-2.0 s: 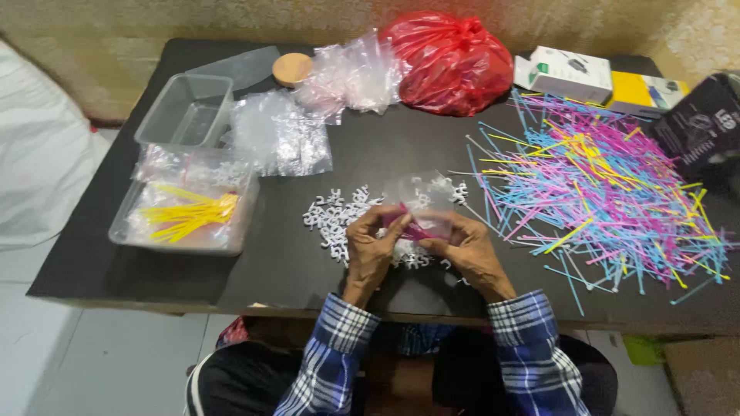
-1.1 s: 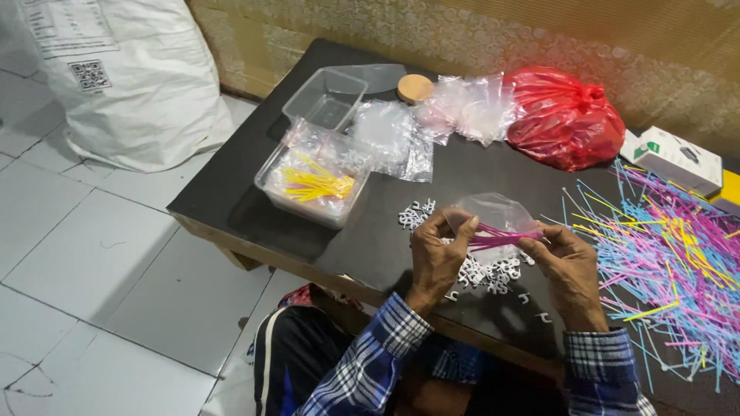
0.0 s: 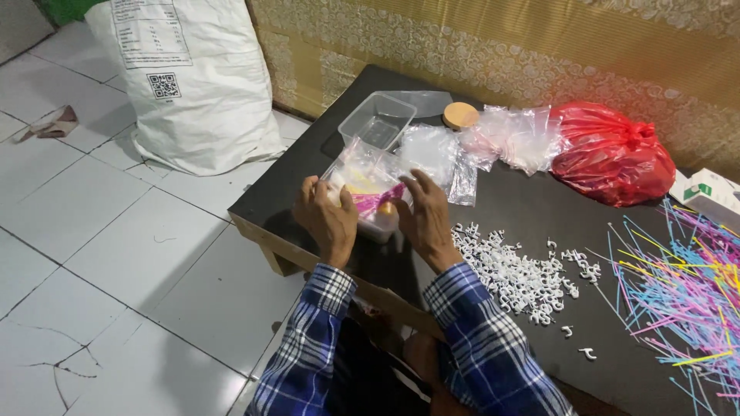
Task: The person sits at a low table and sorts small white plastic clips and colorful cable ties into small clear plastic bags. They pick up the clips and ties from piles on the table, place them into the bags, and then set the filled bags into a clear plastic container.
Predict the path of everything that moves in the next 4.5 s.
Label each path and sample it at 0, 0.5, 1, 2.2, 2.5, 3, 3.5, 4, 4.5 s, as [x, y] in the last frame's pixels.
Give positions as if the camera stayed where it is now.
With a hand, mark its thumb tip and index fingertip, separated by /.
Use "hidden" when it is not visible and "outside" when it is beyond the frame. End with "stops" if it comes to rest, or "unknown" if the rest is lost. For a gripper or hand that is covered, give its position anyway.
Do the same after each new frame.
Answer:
small zip bag for white clips: hidden hidden hidden [535, 152] [535, 152] [529, 169] [547, 172] [553, 193] [577, 217]
left hand: [343, 191]/[332, 191] [342, 188]/[339, 177] [344, 186]/[339, 174] [491, 217]/[497, 200] [479, 216]/[485, 203] [483, 211]/[484, 207] [485, 214]/[487, 201] [516, 207]/[518, 189] [555, 216]/[550, 212]
right hand: [393, 200]/[400, 179] [384, 208]/[384, 200] [384, 207]/[385, 200] [519, 193]/[532, 155] [503, 191]/[520, 149] [519, 191]/[514, 191] [538, 188]/[551, 175] [592, 201]/[591, 196] [585, 216]/[587, 213]

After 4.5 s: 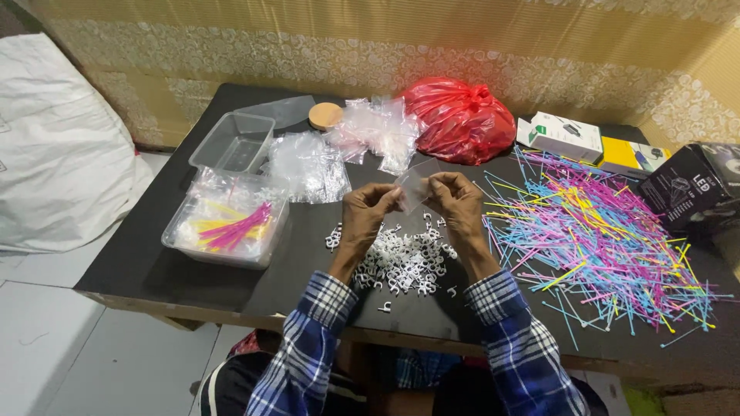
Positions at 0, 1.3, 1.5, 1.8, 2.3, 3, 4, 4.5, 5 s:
small zip bag for white clips: [415, 185] [395, 214] [399, 221] [400, 226] [403, 239] [382, 244] [387, 239] stops
left hand: [404, 189]/[401, 185] [392, 214]/[390, 206] [390, 218]/[400, 208] [393, 237]/[401, 232] [391, 244]/[396, 241] [374, 249]/[371, 249] [374, 247]/[377, 242] [386, 247]/[386, 245] [388, 250]/[392, 241]
right hand: [432, 180]/[433, 177] [415, 228]/[395, 221] [420, 231]/[405, 229] [423, 233]/[409, 231] [430, 249]/[429, 217] [432, 277]/[429, 245] [437, 264]/[430, 259] [407, 233]/[404, 230] [407, 234]/[398, 223]

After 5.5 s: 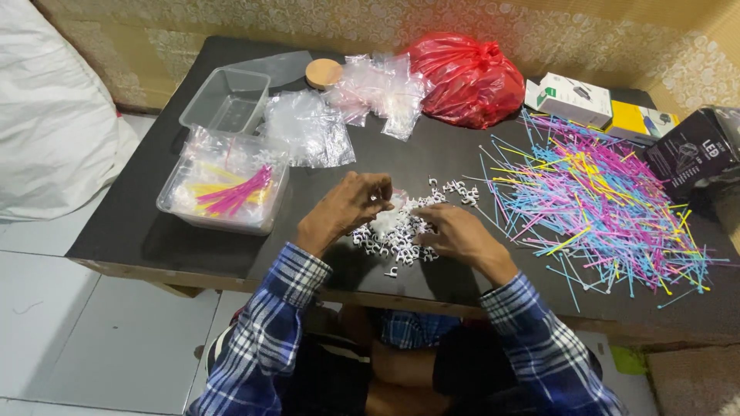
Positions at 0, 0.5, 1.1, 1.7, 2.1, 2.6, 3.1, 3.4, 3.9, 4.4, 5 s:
small zip bag for white clips: [391, 210] [389, 209] [401, 203] [386, 198] [393, 203] [385, 191] [384, 192] [394, 198] [393, 196] [392, 170] [390, 175]
left hand: [390, 210]/[388, 205] [389, 209]/[388, 207] [399, 211]/[402, 205] [390, 192]/[382, 190] [399, 197]/[392, 196] [392, 182]/[383, 181] [389, 186]/[381, 184] [400, 196]/[391, 192] [398, 189]/[388, 187] [389, 193]/[381, 181] [389, 197]/[377, 188]
right hand: [416, 240]/[413, 215] [430, 216]/[424, 204] [412, 197]/[402, 185] [423, 223]/[414, 217] [413, 187]/[411, 178] [428, 217]/[422, 205] [430, 219]/[428, 212] [416, 182]/[416, 173] [399, 207]/[407, 178] [400, 171]/[393, 167] [401, 178]/[398, 179]

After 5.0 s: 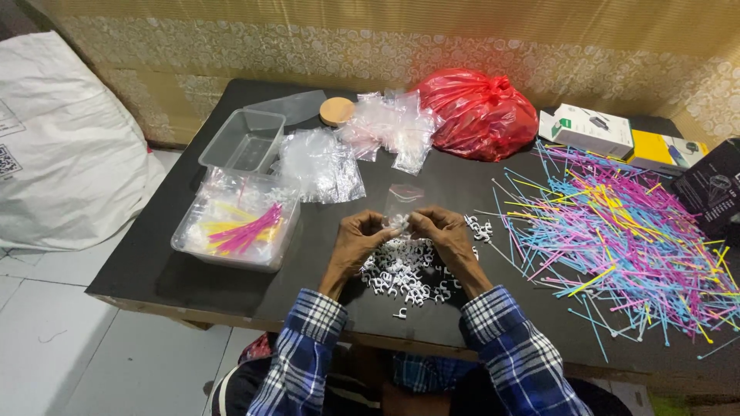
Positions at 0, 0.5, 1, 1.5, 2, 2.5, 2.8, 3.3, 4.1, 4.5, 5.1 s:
small zip bag for white clips: [401, 211] [395, 222] [393, 226] [391, 222] [394, 217] [385, 210] [387, 210] [387, 212] [288, 184] [289, 187] [279, 188]
left hand: [400, 234]/[388, 225] [393, 225]/[389, 222] [386, 218]/[387, 226] [381, 213]/[384, 220] [396, 235]/[387, 221] [399, 237]/[383, 213] [394, 236]/[380, 214] [392, 227]/[382, 220] [264, 223]/[255, 212] [284, 225]/[279, 211] [284, 226]/[282, 211]
right hand: [413, 215]/[409, 216] [408, 218]/[402, 215] [408, 220]/[402, 222] [399, 230]/[397, 231] [406, 226]/[403, 225] [399, 226]/[398, 214] [398, 233]/[398, 219] [401, 229]/[404, 218] [292, 184]/[297, 175] [293, 185]/[287, 175] [287, 204]/[281, 195]

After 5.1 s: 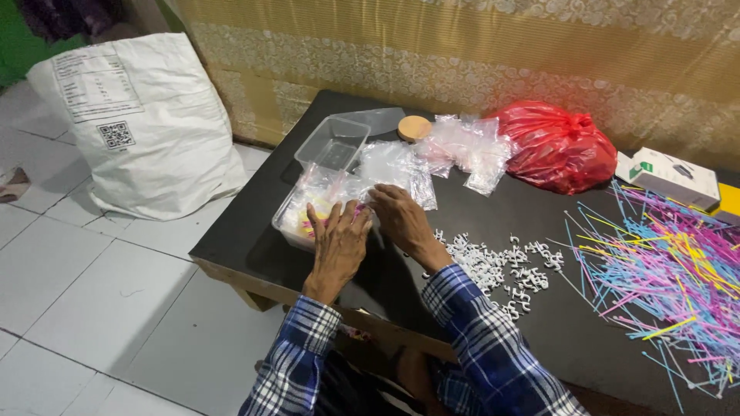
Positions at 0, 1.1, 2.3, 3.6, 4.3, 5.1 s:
left hand: [370, 225]/[368, 211] [409, 228]/[417, 219] [407, 224]/[415, 215] [415, 221]/[401, 187] [408, 223]/[409, 211] [412, 218]/[409, 227]
right hand: [373, 206]/[368, 196] [428, 225]/[428, 212] [422, 221]/[426, 220] [424, 222]/[420, 218] [429, 205]/[423, 204] [429, 211]/[431, 177]

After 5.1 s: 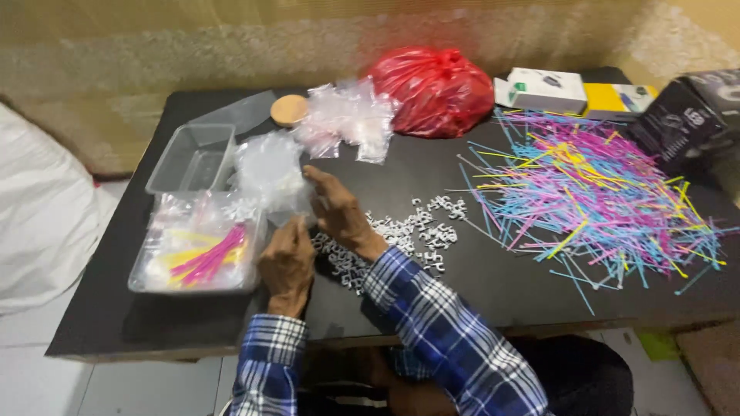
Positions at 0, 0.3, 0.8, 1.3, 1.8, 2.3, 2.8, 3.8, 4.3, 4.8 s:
empty clear plastic bag: [289, 201] [294, 195] [360, 185] [431, 202] [482, 211] [484, 202] [485, 191] [480, 188] [478, 186] [475, 184]
left hand: [302, 220]/[302, 229] [295, 211]/[297, 211] [364, 205]/[362, 198] [431, 215]/[430, 210] [465, 230]/[466, 222] [473, 206]/[471, 205] [469, 204]/[467, 201] [465, 202]/[462, 195] stops
right hand: [319, 204]/[304, 169] [317, 196]/[303, 180] [380, 194]/[378, 169] [448, 232]/[438, 204] [493, 223]/[496, 193] [515, 211]/[508, 197] [548, 184]/[544, 178] [534, 190]/[534, 185] [523, 195]/[521, 189] [528, 190]/[523, 181]

